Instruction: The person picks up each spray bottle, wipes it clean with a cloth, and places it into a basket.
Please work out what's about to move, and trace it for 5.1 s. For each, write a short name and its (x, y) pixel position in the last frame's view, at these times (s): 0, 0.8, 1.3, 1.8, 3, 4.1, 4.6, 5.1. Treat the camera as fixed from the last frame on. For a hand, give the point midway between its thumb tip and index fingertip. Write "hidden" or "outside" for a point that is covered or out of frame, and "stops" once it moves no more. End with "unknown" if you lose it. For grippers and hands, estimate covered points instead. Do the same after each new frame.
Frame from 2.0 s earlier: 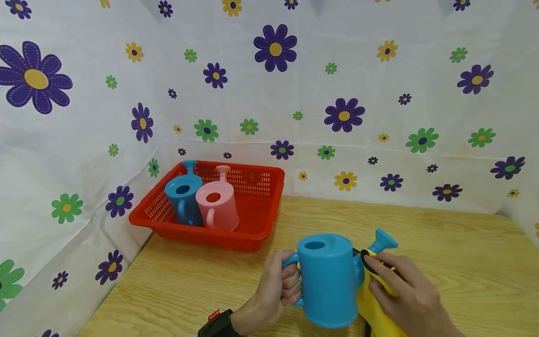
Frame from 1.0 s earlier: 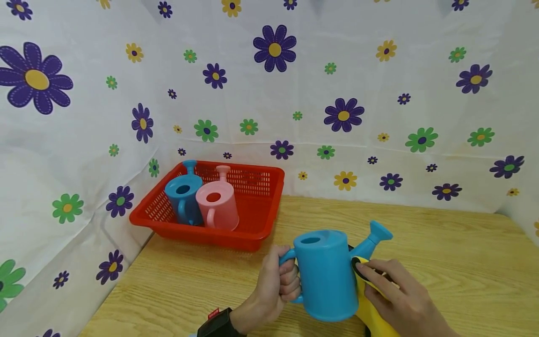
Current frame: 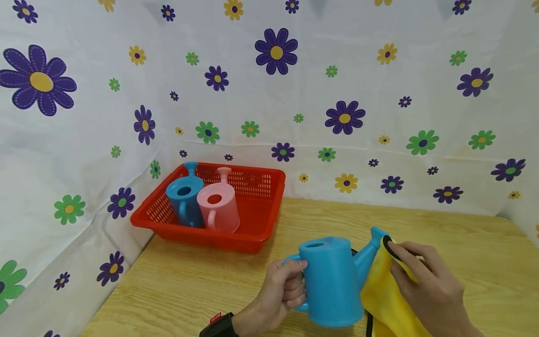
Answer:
light blue watering can: (331, 282) (324, 253) (324, 255) (325, 255) (326, 250) stops
yellow and grey cloth: (388, 298) (370, 300) (366, 304) (356, 303) (367, 279) (365, 304) (355, 306) (369, 280)
left hand: (285, 265) (279, 248) (280, 249) (281, 249) (280, 246) stops
right hand: (375, 248) (354, 263) (346, 270) (332, 285) (325, 292) (350, 267) (336, 281) (321, 298)

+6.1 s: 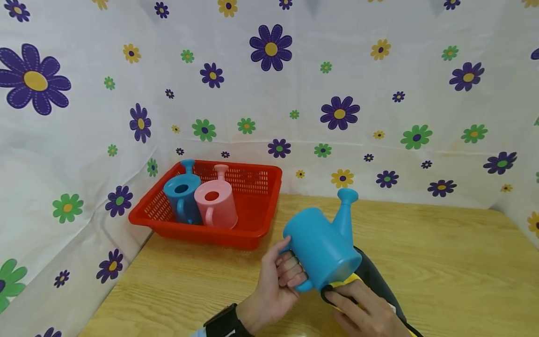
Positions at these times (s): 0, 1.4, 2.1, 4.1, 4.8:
light blue watering can: (321, 248) (315, 245) (315, 242) (314, 234) (331, 271)
yellow and grey cloth: (369, 279) (359, 298) (349, 301) hidden (387, 259)
left hand: (275, 245) (269, 242) (269, 240) (290, 251) (295, 288)
right hand: (315, 298) (343, 261) (328, 278) unknown

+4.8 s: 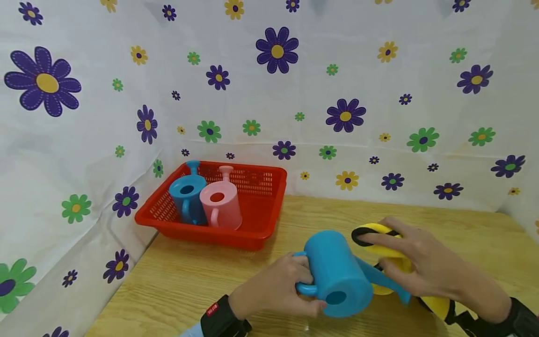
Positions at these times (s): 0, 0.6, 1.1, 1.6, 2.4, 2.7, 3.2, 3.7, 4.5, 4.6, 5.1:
light blue watering can: (337, 273) (329, 263) (330, 261) (329, 260) (329, 265) (330, 266) (329, 264) (335, 274) (352, 298) stops
yellow and grey cloth: (394, 262) (384, 248) (380, 250) (381, 249) (384, 246) (386, 249) (385, 254) (399, 265) (394, 291) (395, 292) (396, 286)
left hand: (300, 290) (299, 276) (297, 272) (299, 273) (299, 281) (299, 280) (299, 278) (300, 291) (311, 314) stops
right hand: (354, 246) (338, 282) (339, 301) (349, 288) (352, 277) (353, 292) (346, 303) (364, 256) (330, 250) (330, 253) (329, 270)

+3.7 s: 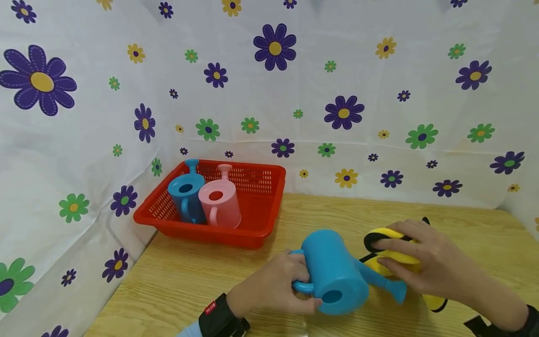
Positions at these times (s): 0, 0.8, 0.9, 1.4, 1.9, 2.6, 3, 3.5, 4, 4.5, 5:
light blue watering can: (334, 271) (350, 296) (351, 297) (348, 296) (338, 281) (335, 279) (334, 278) (338, 284) (345, 293) stops
yellow and grey cloth: (398, 262) (392, 288) (394, 289) (394, 284) (386, 257) (387, 257) (387, 256) (386, 258) (383, 270) stops
left hand: (299, 289) (309, 311) (310, 313) (309, 311) (303, 304) (300, 298) (298, 298) (301, 303) (306, 311) stops
right hand: (363, 253) (329, 248) (328, 250) (327, 267) (329, 297) (333, 301) (330, 296) (335, 286) (341, 263) (344, 254) (345, 257)

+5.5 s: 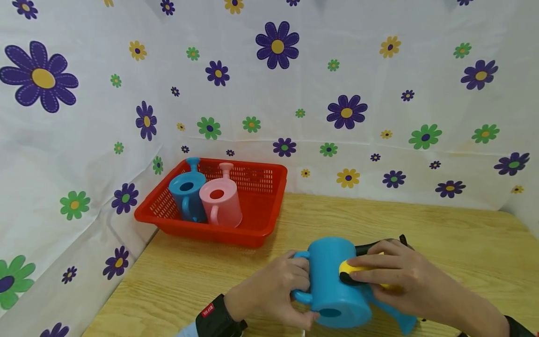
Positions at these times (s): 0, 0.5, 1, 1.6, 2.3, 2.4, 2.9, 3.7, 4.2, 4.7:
light blue watering can: (336, 282) (332, 278) (332, 277) (337, 285) (343, 293) (343, 293) (342, 291) (335, 285) stops
yellow and grey cloth: (377, 264) (380, 265) (379, 266) (378, 267) (392, 283) (392, 282) (391, 286) (384, 275) stops
left hand: (299, 297) (293, 292) (294, 292) (297, 299) (299, 309) (300, 309) (300, 306) (293, 298) stops
right hand: (345, 275) (341, 292) (342, 290) (347, 279) (350, 259) (351, 257) (351, 261) (350, 290) (351, 301) (348, 294)

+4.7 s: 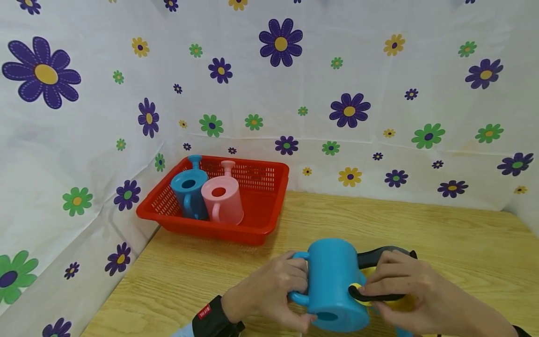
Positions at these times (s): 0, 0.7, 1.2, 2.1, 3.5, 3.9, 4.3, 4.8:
yellow and grey cloth: (383, 274) (396, 295) (397, 294) (386, 285) (387, 284) (391, 289) (390, 289) (386, 285)
right hand: (351, 293) (356, 262) (358, 257) (358, 273) (357, 276) (359, 268) (358, 269) (358, 276)

